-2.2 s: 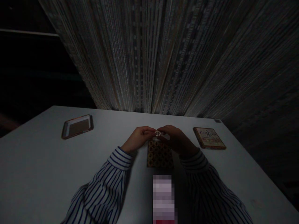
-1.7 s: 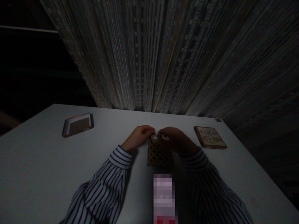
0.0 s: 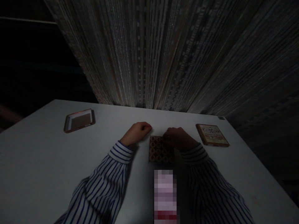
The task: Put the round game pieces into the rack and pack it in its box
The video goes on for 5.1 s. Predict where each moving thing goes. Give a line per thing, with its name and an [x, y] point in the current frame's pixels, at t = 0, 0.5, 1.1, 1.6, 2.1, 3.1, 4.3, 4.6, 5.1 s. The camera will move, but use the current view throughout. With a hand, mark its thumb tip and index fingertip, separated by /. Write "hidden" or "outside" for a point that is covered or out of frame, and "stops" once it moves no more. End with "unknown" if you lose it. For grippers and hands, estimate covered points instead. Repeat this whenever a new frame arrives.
left hand: [152, 128]/[152, 130] [152, 128]/[152, 130] [152, 128]/[152, 130] [152, 129]/[152, 130] [152, 128]/[153, 130] [151, 163]/[149, 149] [150, 162]/[151, 151] stops
right hand: [165, 140]/[164, 138] [166, 141]/[164, 138] [167, 140]/[164, 139] [166, 140]/[165, 138] [170, 133]/[167, 131] [174, 165]/[171, 150] [174, 162]/[169, 150] stops

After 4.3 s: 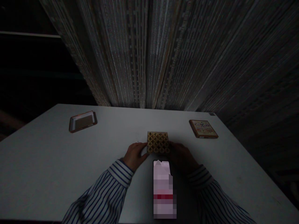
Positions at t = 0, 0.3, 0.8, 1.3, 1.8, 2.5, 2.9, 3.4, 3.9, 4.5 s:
left hand: [147, 154]/[148, 144] [147, 154]/[148, 144] [146, 154]/[148, 144] [142, 149]/[142, 141] [126, 150]/[128, 147] [73, 147]/[78, 143] [55, 140]/[60, 137] [62, 131]/[65, 129] [63, 130]/[68, 128] [60, 127]/[62, 125]
right hand: [169, 152]/[164, 143] [168, 153]/[164, 143] [168, 153]/[165, 143] [174, 149]/[174, 140] [167, 140]/[165, 140] [114, 127]/[113, 130] [101, 124]/[100, 128] [90, 122]/[93, 124] [89, 122]/[91, 124] [90, 117]/[91, 121]

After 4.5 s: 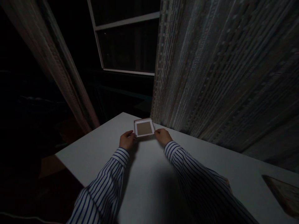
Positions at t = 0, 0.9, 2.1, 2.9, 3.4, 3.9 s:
square printed box lid: [144, 128] [172, 137] [209, 150] [214, 151] [211, 151] [213, 147]
left hand: [135, 134]/[134, 131] [164, 147]/[161, 141] [204, 157]/[199, 150] [210, 141]/[206, 145] [207, 137]/[203, 143] [209, 136]/[206, 141]
right hand: [155, 133]/[153, 135] [190, 148]/[185, 149] [238, 170]/[229, 167] [242, 167]/[235, 163] [237, 167]/[227, 160] [240, 164]/[232, 156]

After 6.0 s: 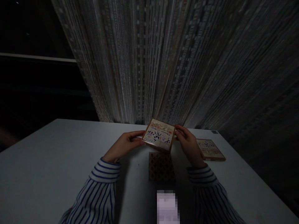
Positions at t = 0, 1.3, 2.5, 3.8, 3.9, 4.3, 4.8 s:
square printed box lid: [159, 135] [154, 136] [157, 128] [158, 138] [158, 138] [156, 136] [159, 130]
left hand: [145, 143]/[147, 132] [140, 133]/[139, 129] [148, 139]/[145, 130] [147, 139]/[147, 133] [146, 138]/[146, 132] [144, 132]/[142, 128] [151, 137]/[145, 128]
right hand: [175, 131]/[174, 127] [170, 136]/[170, 136] [170, 136]/[170, 132] [172, 136]/[171, 130] [172, 136]/[170, 132] [171, 136]/[169, 133] [175, 131]/[174, 129]

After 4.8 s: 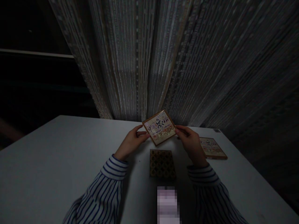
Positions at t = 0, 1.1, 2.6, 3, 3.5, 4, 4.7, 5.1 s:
square printed box lid: [159, 128] [157, 128] [167, 153] [166, 154] [165, 157] [163, 160] [162, 162] [162, 164]
left hand: [151, 135]/[145, 126] [149, 133]/[147, 124] [156, 169]/[152, 149] [155, 171]/[155, 156] [155, 173]/[155, 158] [153, 175]/[153, 160] [152, 175]/[153, 161] [153, 178]/[154, 164]
right hand: [175, 129]/[174, 127] [169, 138]/[168, 128] [178, 171]/[179, 152] [178, 173]/[177, 157] [177, 174]/[175, 160] [175, 175]/[172, 163] [174, 175]/[169, 165] [174, 177]/[169, 168]

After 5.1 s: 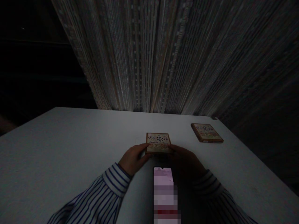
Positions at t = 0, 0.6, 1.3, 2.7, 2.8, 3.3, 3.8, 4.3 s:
left hand: [150, 155]/[151, 144] [149, 159]/[151, 147] [149, 160]/[150, 148] [148, 156]/[151, 146] [149, 156]/[150, 146] [152, 153]/[152, 142] [153, 143]/[154, 135] [152, 143]/[154, 136]
right hand: [170, 155]/[166, 147] [171, 158]/[166, 152] [172, 157]/[169, 157] [170, 157]/[165, 150] [170, 156]/[166, 150] [164, 154]/[161, 147] [157, 144]/[154, 136] [157, 144]/[154, 136]

